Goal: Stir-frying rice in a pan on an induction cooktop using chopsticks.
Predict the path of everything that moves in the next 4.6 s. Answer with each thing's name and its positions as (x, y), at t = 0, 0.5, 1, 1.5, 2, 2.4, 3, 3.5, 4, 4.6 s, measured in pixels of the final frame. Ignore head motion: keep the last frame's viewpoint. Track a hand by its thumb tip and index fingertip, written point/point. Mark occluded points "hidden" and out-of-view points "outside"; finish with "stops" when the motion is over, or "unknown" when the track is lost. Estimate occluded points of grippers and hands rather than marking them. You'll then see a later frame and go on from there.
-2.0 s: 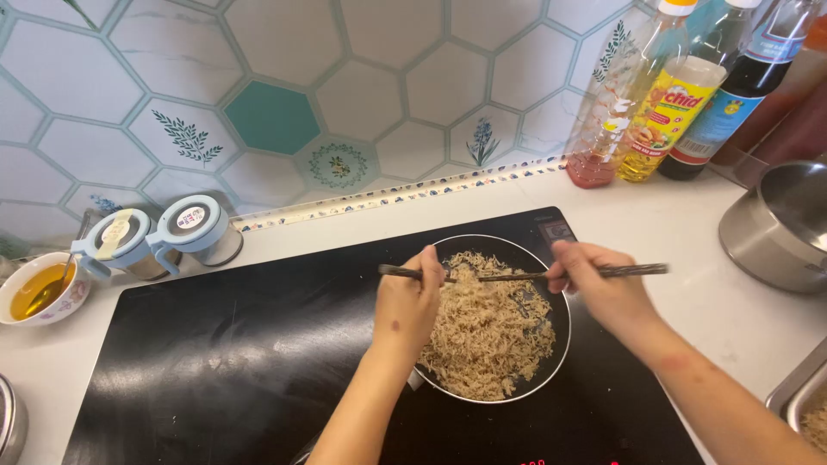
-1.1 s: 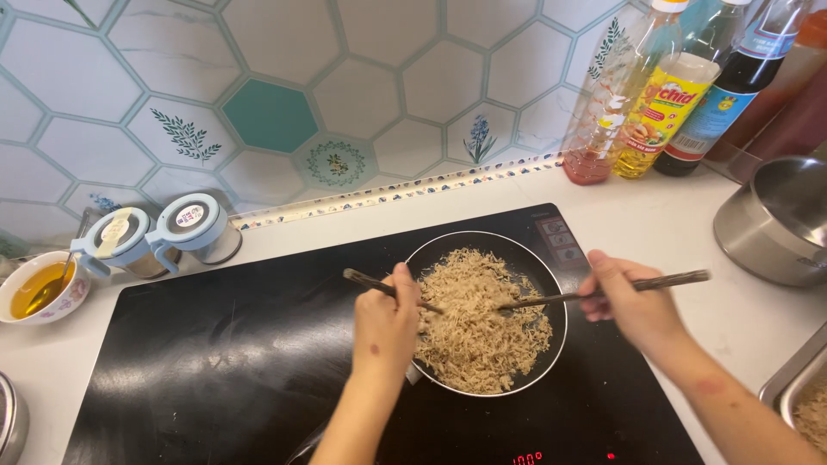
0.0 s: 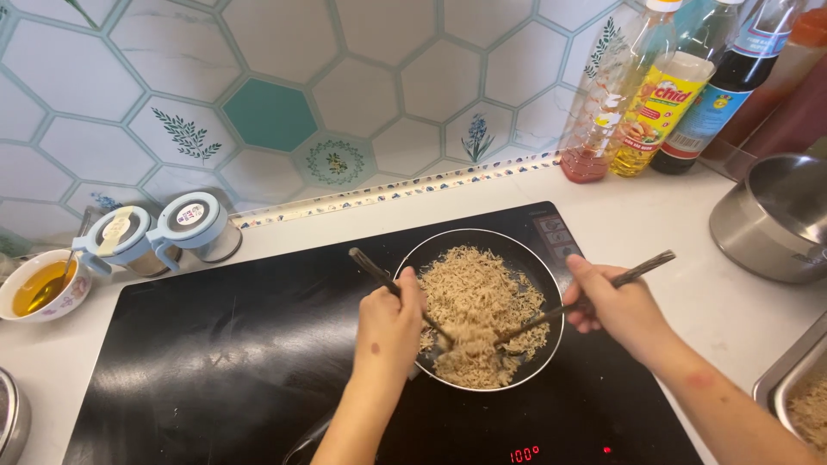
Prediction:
dark wooden chopstick: (401, 294) (404, 305) (381, 291) (367, 279) (367, 266) (399, 271) (388, 264) (411, 315) (417, 320) (384, 342)
dark wooden chopstick: (585, 300) (581, 310) (619, 286) (647, 264) (645, 251) (604, 271) (596, 257) (583, 290) (571, 291) (599, 281)
left hand: (410, 270)/(420, 315) (409, 278)/(417, 321) (385, 263)/(399, 306) (370, 251)/(386, 287) (374, 237)/(393, 277) (407, 246)/(428, 284) (397, 234)/(412, 271) (423, 285)/(431, 327) (431, 291)/(430, 321) (403, 311)/(406, 348)
right hand: (576, 262)/(570, 300) (575, 269)/(574, 307) (614, 241)/(611, 283) (644, 217)/(634, 262) (647, 204)/(627, 249) (605, 235)/(588, 269) (597, 225)/(580, 255) (581, 259)/(569, 288) (555, 278)/(550, 293) (586, 264)/(577, 278)

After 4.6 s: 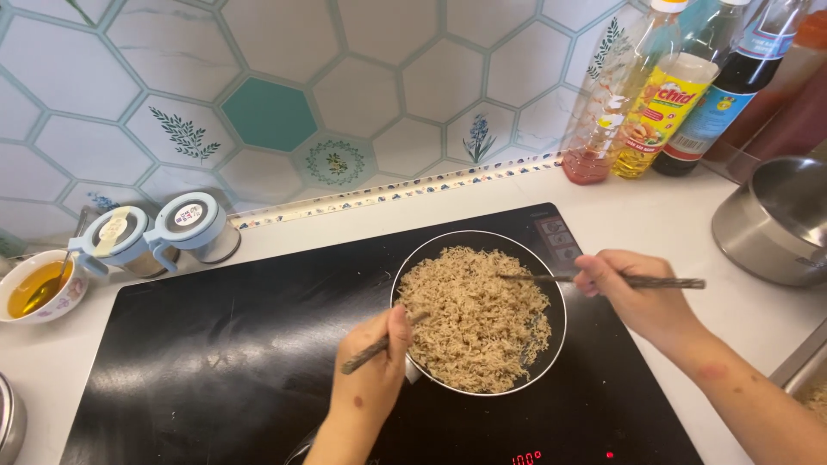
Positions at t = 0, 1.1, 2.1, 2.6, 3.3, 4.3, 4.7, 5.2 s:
dark wooden chopstick: (385, 341) (394, 351) (391, 305) (368, 311) (395, 314) (402, 308) (392, 307) (372, 296)
dark wooden chopstick: (601, 280) (598, 309) (596, 268) (639, 281) (615, 313) (611, 309) (633, 299) (657, 273)
left hand: (403, 309)/(406, 347) (413, 317)/(418, 351) (412, 270)/(416, 299) (384, 276)/(388, 310) (405, 286)/(419, 326) (410, 281)/(415, 326) (398, 276)/(408, 320) (379, 266)/(389, 311)
right hand: (588, 263)/(579, 277) (581, 296)/(573, 311) (588, 245)/(576, 265) (621, 253)/(611, 274) (599, 283)/(588, 309) (597, 269)/(594, 310) (616, 249)/(617, 296) (650, 226)/(640, 273)

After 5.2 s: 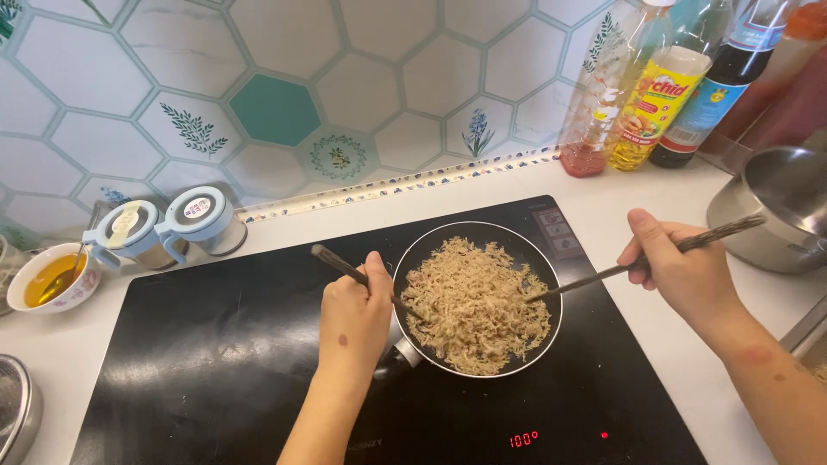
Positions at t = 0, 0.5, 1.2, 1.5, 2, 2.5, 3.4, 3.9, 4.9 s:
dark wooden chopstick: (370, 283) (365, 275) (382, 277) (402, 282) (396, 285) (373, 297) (405, 302) (404, 301) (412, 296)
dark wooden chopstick: (643, 260) (638, 251) (617, 265) (583, 276) (577, 269) (600, 264) (592, 305) (592, 297) (571, 299)
left hand: (376, 254)/(386, 298) (375, 244)/(391, 288) (391, 250)/(396, 280) (414, 252)/(425, 290) (412, 253)/(419, 286) (384, 262)/(391, 292) (414, 274)/(428, 311) (413, 273)/(428, 308) (417, 268)/(424, 314)
right hand: (636, 214)/(627, 260) (636, 205)/(620, 250) (605, 232)/(596, 261) (581, 251)/(564, 269) (568, 243)/(553, 267) (596, 239)/(580, 259) (582, 275)/(564, 300) (583, 266)/(569, 297) (566, 265)/(561, 299)

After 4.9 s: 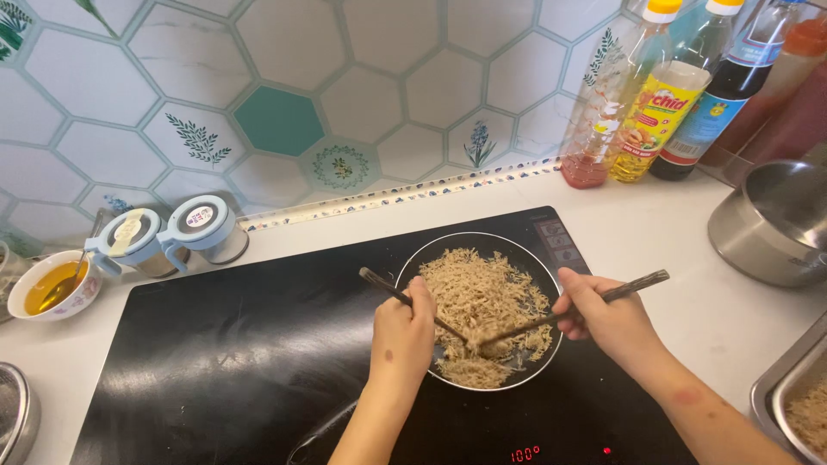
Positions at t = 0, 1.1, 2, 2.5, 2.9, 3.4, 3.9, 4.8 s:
dark wooden chopstick: (413, 306) (376, 312) (397, 308) (389, 315) (377, 306) (383, 304) (382, 296) (419, 295)
dark wooden chopstick: (574, 310) (564, 264) (572, 271) (608, 285) (641, 284) (646, 290) (638, 277) (571, 297)
left hand: (419, 278)/(426, 324) (389, 278)/(397, 316) (407, 279)/(410, 305) (396, 286)/(399, 321) (391, 275)/(398, 313) (398, 272)/(405, 312) (395, 266)/(408, 307) (426, 269)/(430, 310)
right hand: (568, 276)/(564, 310) (550, 247)/(544, 261) (556, 258)/(552, 269) (591, 263)/(586, 286) (622, 254)/(612, 281) (629, 257)/(617, 287) (630, 235)/(616, 279) (572, 256)/(564, 295)

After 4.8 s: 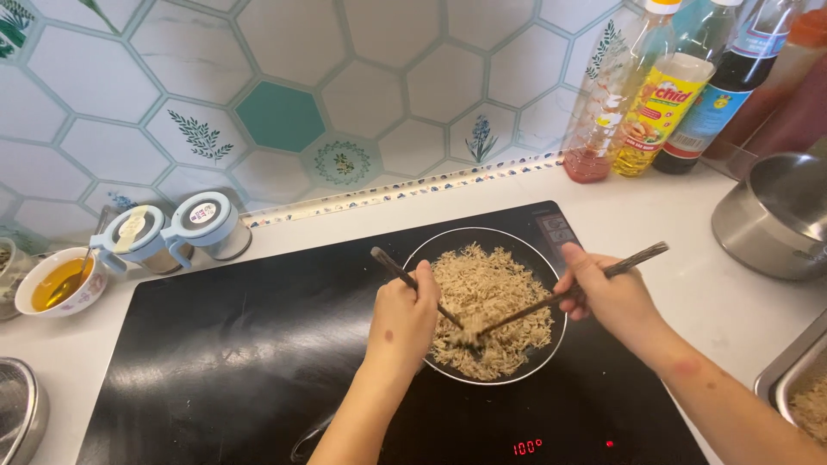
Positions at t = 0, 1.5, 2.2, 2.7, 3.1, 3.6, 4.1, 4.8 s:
dark wooden chopstick: (419, 289) (390, 270) (420, 277) (404, 284) (411, 299) (406, 300) (401, 299) (418, 282)
dark wooden chopstick: (571, 291) (617, 256) (568, 278) (582, 271) (586, 300) (589, 299) (583, 299) (599, 280)
left hand: (426, 264)/(430, 305) (397, 244)/(400, 271) (433, 250)/(438, 280) (416, 253)/(421, 284) (418, 271)/(427, 306) (415, 274)/(425, 308) (408, 274)/(417, 324) (429, 254)/(434, 299)
right hand: (573, 249)/(564, 288) (610, 220)/(599, 257) (559, 249)/(546, 277) (584, 242)/(568, 269) (579, 267)/(564, 300) (584, 263)/(570, 298) (576, 261)/(566, 300) (596, 242)/(580, 278)

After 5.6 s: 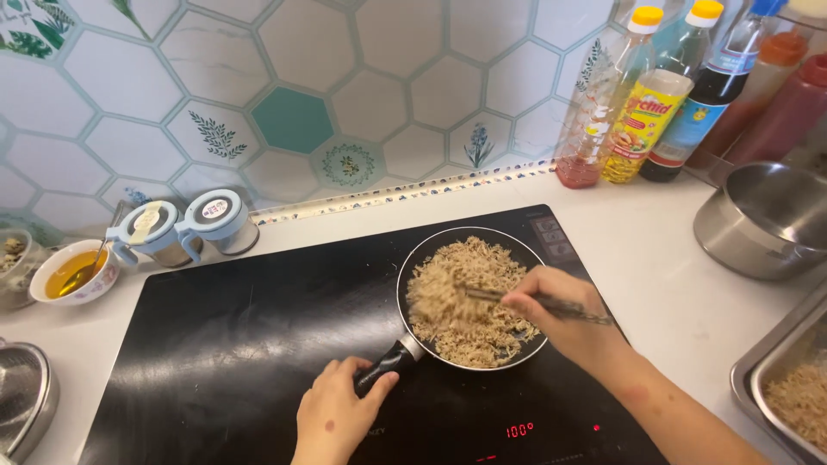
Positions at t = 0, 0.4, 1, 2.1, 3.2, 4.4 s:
dark wooden chopstick: (535, 306) (579, 297) (580, 313) (594, 316) (595, 307) (531, 280)
dark wooden chopstick: (532, 298) (563, 287) (565, 306) (568, 314) (573, 313) (515, 273)
left hand: (391, 375)/(366, 368) (385, 381)/(362, 375) (381, 387)/(359, 378) stops
right hand: (507, 302)/(518, 306) (561, 291)/(560, 291) (563, 305)/(561, 310) (575, 312)/(577, 318) (579, 300)/(581, 311) (504, 273)/(510, 279)

